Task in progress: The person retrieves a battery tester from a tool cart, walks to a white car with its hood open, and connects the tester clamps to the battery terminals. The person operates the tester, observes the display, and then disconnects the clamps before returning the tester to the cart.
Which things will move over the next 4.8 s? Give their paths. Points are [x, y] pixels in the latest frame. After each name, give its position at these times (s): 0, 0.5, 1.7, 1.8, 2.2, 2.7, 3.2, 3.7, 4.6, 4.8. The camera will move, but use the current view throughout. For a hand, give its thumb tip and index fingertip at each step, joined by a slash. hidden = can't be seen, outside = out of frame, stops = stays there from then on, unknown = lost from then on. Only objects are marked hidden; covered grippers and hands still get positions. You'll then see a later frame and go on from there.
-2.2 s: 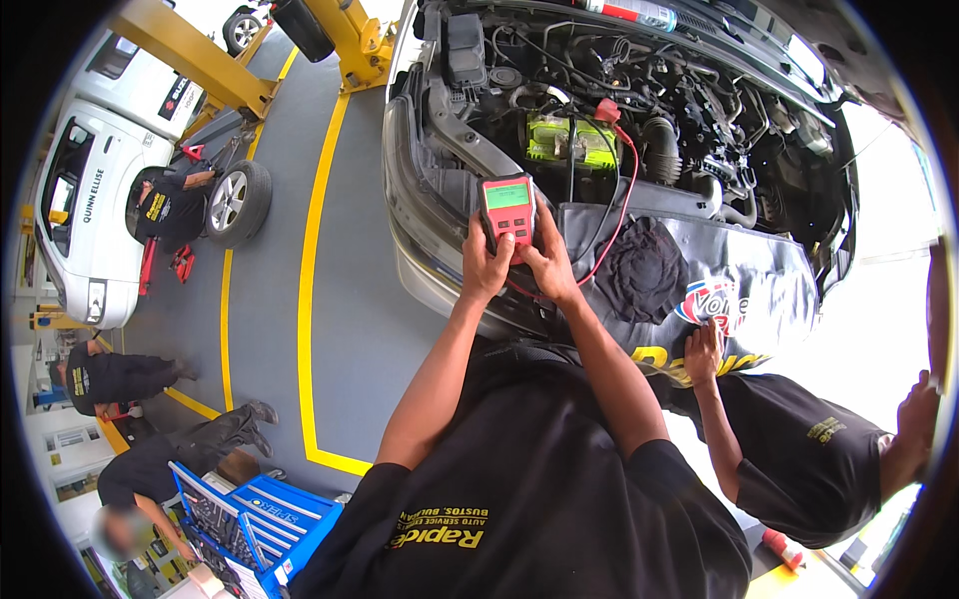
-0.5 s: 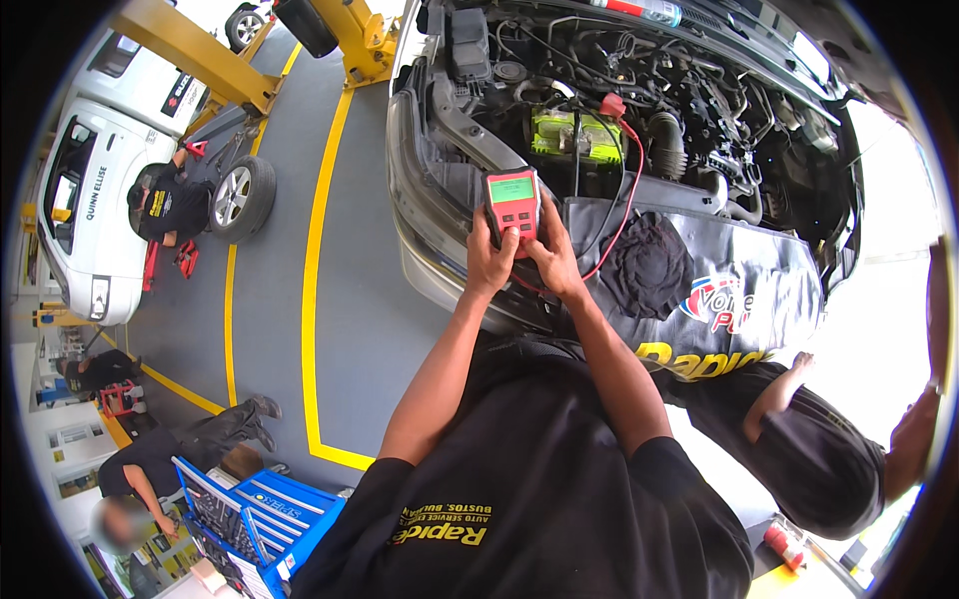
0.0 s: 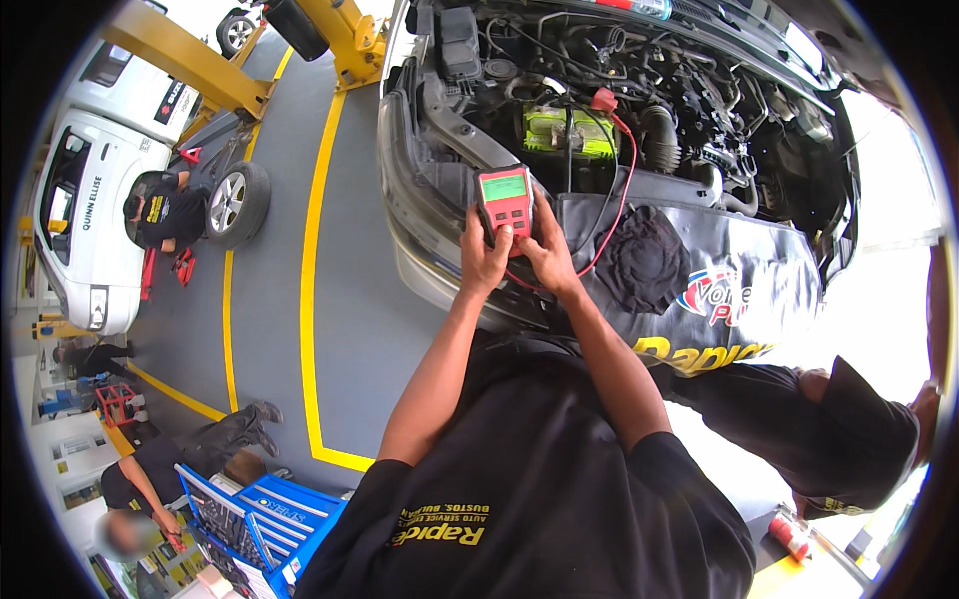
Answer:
red handheld battery tester: [506, 205] [506, 206] [506, 207] [505, 205] [505, 205] [505, 206] [492, 207] [493, 211] [493, 192] [483, 199]
black tester clamp: [548, 99] [548, 99] [548, 99] [548, 99] [548, 99] [548, 99] [548, 99] [544, 100] [536, 188] [520, 187]
left hand: [510, 224]/[492, 200] [509, 225]/[490, 201] [511, 225]/[491, 202] [510, 225]/[492, 203] [510, 225]/[490, 201] [510, 226]/[489, 202] [496, 220]/[483, 201] [493, 224]/[483, 206] [472, 198]/[495, 167] [463, 207]/[493, 172]
right hand: [523, 240]/[532, 184] [522, 240]/[531, 184] [522, 240]/[530, 184] [522, 240]/[530, 185] [521, 239]/[530, 184] [521, 240]/[530, 183] [532, 185]/[526, 146] [544, 108]/[543, 106] [563, 165]/[565, 148] [603, 117]/[624, 127]

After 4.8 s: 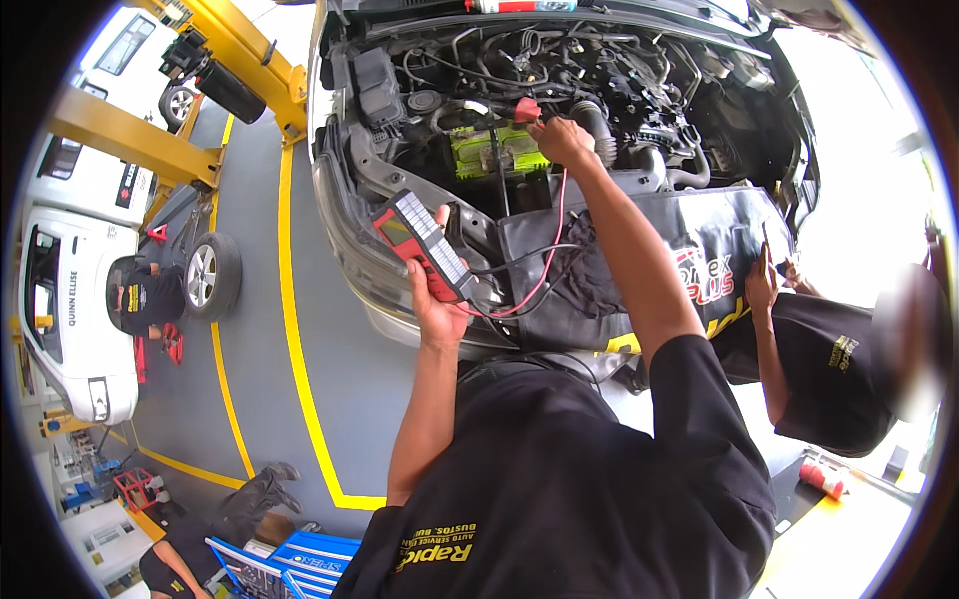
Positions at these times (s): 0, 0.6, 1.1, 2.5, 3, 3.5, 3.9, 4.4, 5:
red handheld battery tester: [420, 247] [409, 254] [353, 304] outside outside outside outside [531, 598] outside
black tester clamp: [453, 226] [440, 229] [408, 299] hidden hidden hidden hidden hidden hidden
red tester clamp: [542, 129] [513, 178] [430, 300] hidden hidden hidden hidden hidden hidden
left hand: [400, 262]/[425, 217] [385, 272]/[417, 224] [330, 323]/[332, 266] outside outside outside outside/[537, 595] outside/[534, 596] outside/[504, 597]
right hand: [529, 127]/[554, 130] [497, 189]/[522, 184] [518, 120]/[518, 116] [355, 582]/[348, 576] [319, 582]/[319, 580] [332, 526]/[334, 523] [337, 518]/[336, 511] [372, 550]/[371, 541] [355, 507]/[357, 505]

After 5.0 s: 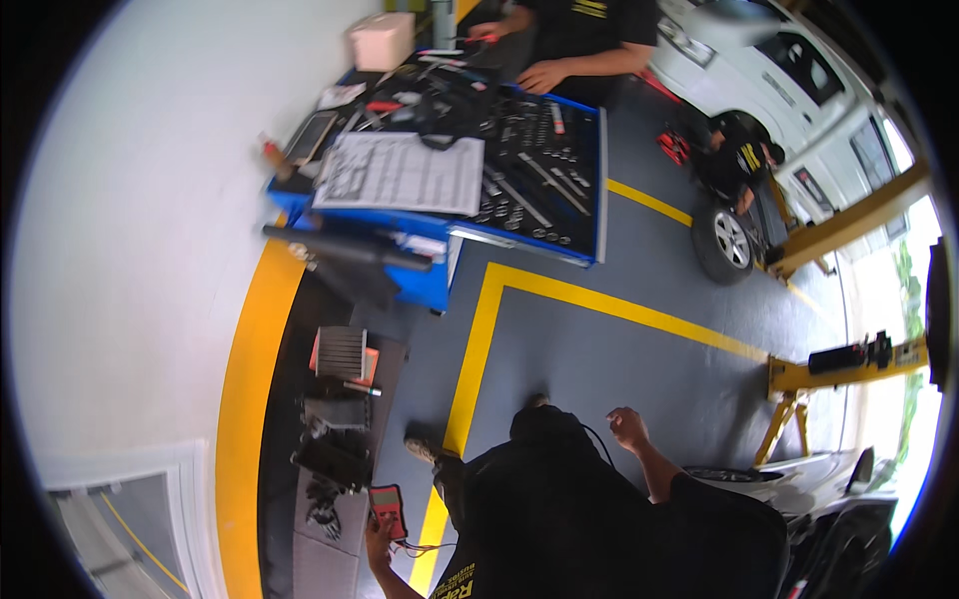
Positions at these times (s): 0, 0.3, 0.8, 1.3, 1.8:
red handheld battery tester: [388, 512] [459, 473] [582, 281] [647, 151] [659, 44]
left hand: [388, 514]/[389, 513] [462, 471]/[449, 478] [569, 334]/[555, 339] [652, 152]/[635, 148] [662, 44]/[648, 41]
right hand: [614, 419]/[609, 417] [658, 376]/[653, 373] [697, 272]/[693, 271] [711, 155]/[706, 157] [662, 47]/[652, 45]

